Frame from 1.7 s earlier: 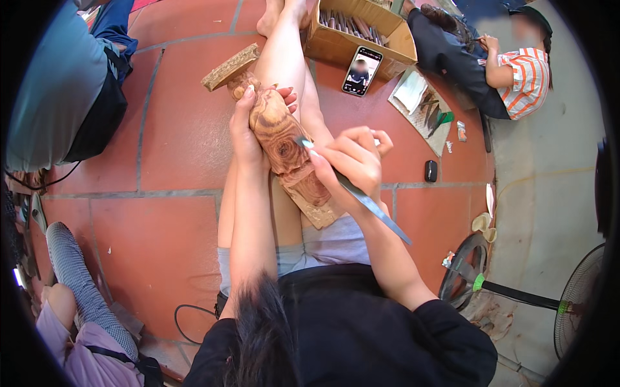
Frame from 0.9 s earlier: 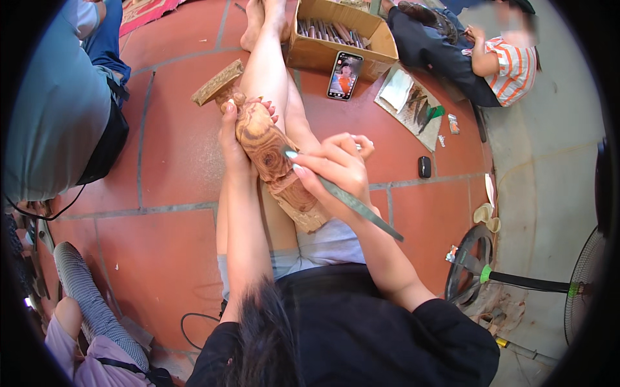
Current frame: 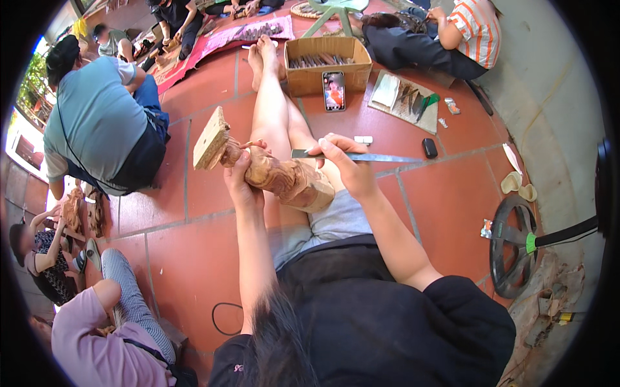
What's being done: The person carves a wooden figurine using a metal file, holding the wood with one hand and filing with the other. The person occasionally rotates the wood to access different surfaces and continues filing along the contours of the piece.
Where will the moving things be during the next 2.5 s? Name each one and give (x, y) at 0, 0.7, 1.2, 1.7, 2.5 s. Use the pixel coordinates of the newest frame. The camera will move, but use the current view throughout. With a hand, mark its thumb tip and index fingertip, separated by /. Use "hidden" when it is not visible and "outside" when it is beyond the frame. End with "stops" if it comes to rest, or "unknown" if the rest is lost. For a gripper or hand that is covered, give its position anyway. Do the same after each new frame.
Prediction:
carved wooden figurine: (271, 174) (261, 225) (290, 256) stops
flat metal file: (356, 157) (317, 171) (321, 202) (331, 199) (321, 192)
left hand: (244, 154)/(251, 144) (251, 230)/(243, 218) (313, 286)/(282, 253) (306, 283)/(281, 253) (310, 284)/(286, 257)
right hand: (324, 145)/(311, 153) (290, 182)/(284, 193) (302, 235)/(302, 245) (310, 225)/(308, 233) (301, 217)/(303, 232)

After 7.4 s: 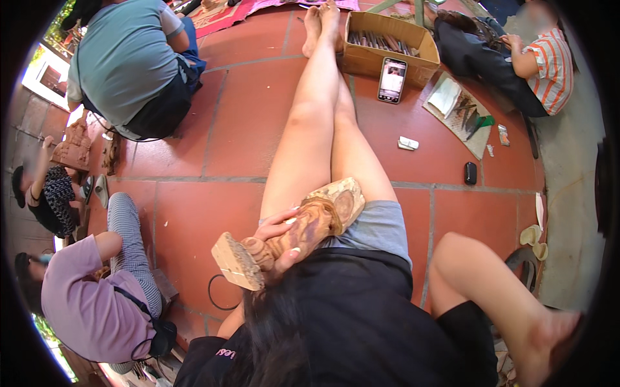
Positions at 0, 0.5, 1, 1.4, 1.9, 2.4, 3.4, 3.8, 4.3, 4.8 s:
carved wooden figurine: (298, 232) (309, 219) (319, 241) (331, 255) (323, 248) (291, 212) (290, 184) (293, 167) (298, 165) (298, 167)
flat metal file: hidden (439, 236) (389, 235) (407, 236) (404, 228) (394, 220) (373, 203) (371, 183) (373, 172) (377, 187)
left hand: (296, 250)/(294, 221) (315, 245)/(302, 221) (335, 289)/(318, 268) (327, 311)/(332, 298) (321, 295)/(321, 276) (290, 240)/(273, 201) (284, 210)/(285, 146) (278, 225)/(287, 140) (286, 229)/(296, 142) (293, 226)/(297, 143)

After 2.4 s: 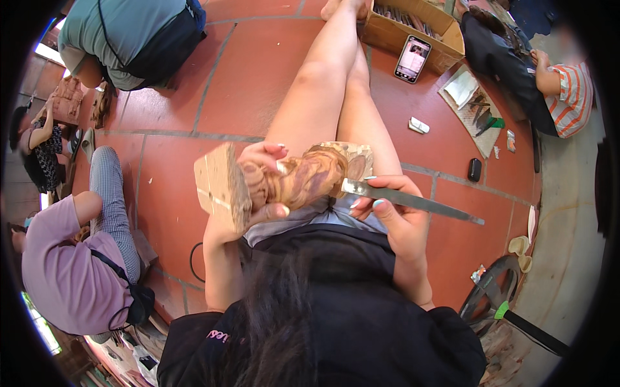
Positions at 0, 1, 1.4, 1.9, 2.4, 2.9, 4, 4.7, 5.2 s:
carved wooden figurine: (295, 179) (306, 143) (310, 125) (316, 122) (318, 124) (324, 123) stops
flat metal file: (412, 201) (403, 179) (401, 155) (407, 144) (410, 161) (412, 168) (413, 173) (408, 170) (409, 175)
left hand: (291, 212)/(275, 164) (300, 175)/(301, 100) (289, 193)/(303, 94) (299, 199)/(313, 97) (312, 197)/(315, 99) (337, 172)/(328, 104) (332, 175)/(327, 104) (335, 167)/(330, 101) (320, 193)/(328, 100)
right hand: (377, 201)/(371, 183) (366, 156)/(375, 151) (371, 135)/(379, 138) (371, 132)/(380, 134) (373, 141)/(382, 144) (371, 144)/(387, 146) (367, 147)/(384, 151) (366, 146)/(382, 155) (367, 151)/(384, 157)

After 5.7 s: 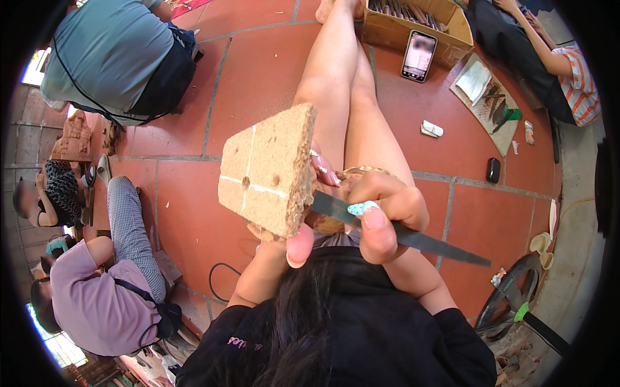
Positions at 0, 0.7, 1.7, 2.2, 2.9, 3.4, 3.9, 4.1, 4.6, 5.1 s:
carved wooden figurine: (305, 190) (305, 191) (301, 189) (300, 192) (311, 189) (302, 192) (298, 194) (301, 192) (300, 200) (297, 201)
flat metal file: (402, 233) (405, 234) (402, 225) (405, 229) (404, 229) (402, 229) (403, 226) (406, 214) (414, 223) (404, 216)
left hand: (303, 274)/(315, 152) (301, 268)/(311, 152) (293, 280)/(307, 151) (290, 279)/(301, 148) (283, 284)/(301, 150) (274, 288)/(296, 156) (266, 283)/(292, 154) (270, 281)/(299, 163) (273, 284)/(301, 167) (268, 278)/(296, 163)
right hand: (354, 211)/(373, 213) (362, 208)/(379, 213) (350, 200)/(366, 201) (353, 202)/(364, 203) (345, 198)/(359, 208) (343, 196)/(358, 211) (341, 194)/(354, 205) (332, 187)/(348, 202) (341, 197)/(356, 212) (345, 186)/(355, 205)

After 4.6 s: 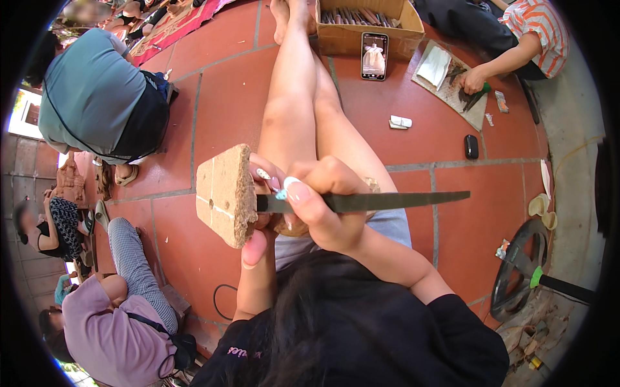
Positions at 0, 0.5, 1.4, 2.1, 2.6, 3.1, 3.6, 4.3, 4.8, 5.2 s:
carved wooden figurine: (263, 201) (262, 203) (268, 190) (278, 173) (281, 141) (287, 119) (291, 131) (285, 136) (294, 135) (299, 136)
flat metal file: (364, 201) (356, 199) (359, 183) (369, 178) (385, 126) (390, 121) (386, 130) (377, 124) (379, 121) (401, 87)
left hand: (251, 277)/(263, 176) (246, 271)/(259, 174) (264, 231)/(260, 152) (278, 205)/(258, 131) (287, 140)/(274, 107) (300, 120)/(284, 100) (313, 139)/(302, 114) (295, 135)/(281, 108) (270, 137)/(270, 103) (281, 138)/(285, 101)
right hand: (291, 190)/(310, 202) (296, 182)/(310, 197) (336, 162)/(322, 173) (350, 178)/(322, 134) (342, 101)/(317, 127) (319, 96)/(319, 112) (342, 104)/(330, 127) (337, 98)/(326, 129) (370, 91)/(325, 119) (395, 75)/(378, 74)

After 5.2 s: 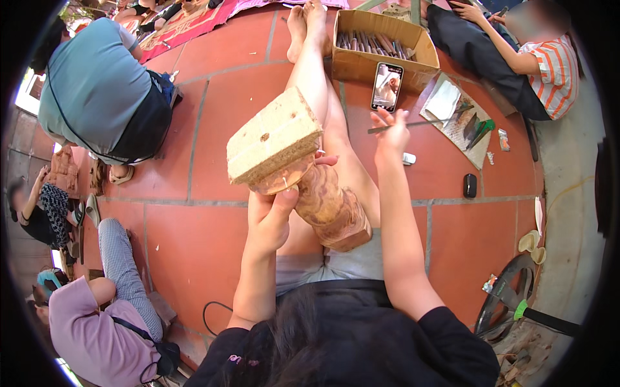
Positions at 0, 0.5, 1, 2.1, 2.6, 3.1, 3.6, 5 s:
carved wooden figurine: (310, 187) (312, 186) (312, 182) (313, 187) (309, 188) (329, 178) (319, 171) (344, 230)
flat metal file: (409, 125) hidden hidden hidden hidden (449, 283) (431, 257) (403, 307)
left hand: (292, 190)/(298, 145) (284, 195)/(292, 148) (281, 189)/(286, 140) (275, 191)/(294, 146) (312, 196)/(312, 140) (367, 211)/(324, 158) (361, 200)/(314, 153) (332, 246)/(332, 203)
right hand: (405, 112)/(387, 109) (368, 73)/(372, 81) (374, 74)/(377, 79) (409, 108)/(392, 107) (504, 226)/(485, 180) (483, 313)/(443, 247) (424, 270)/(422, 243) (394, 296)/(403, 299)

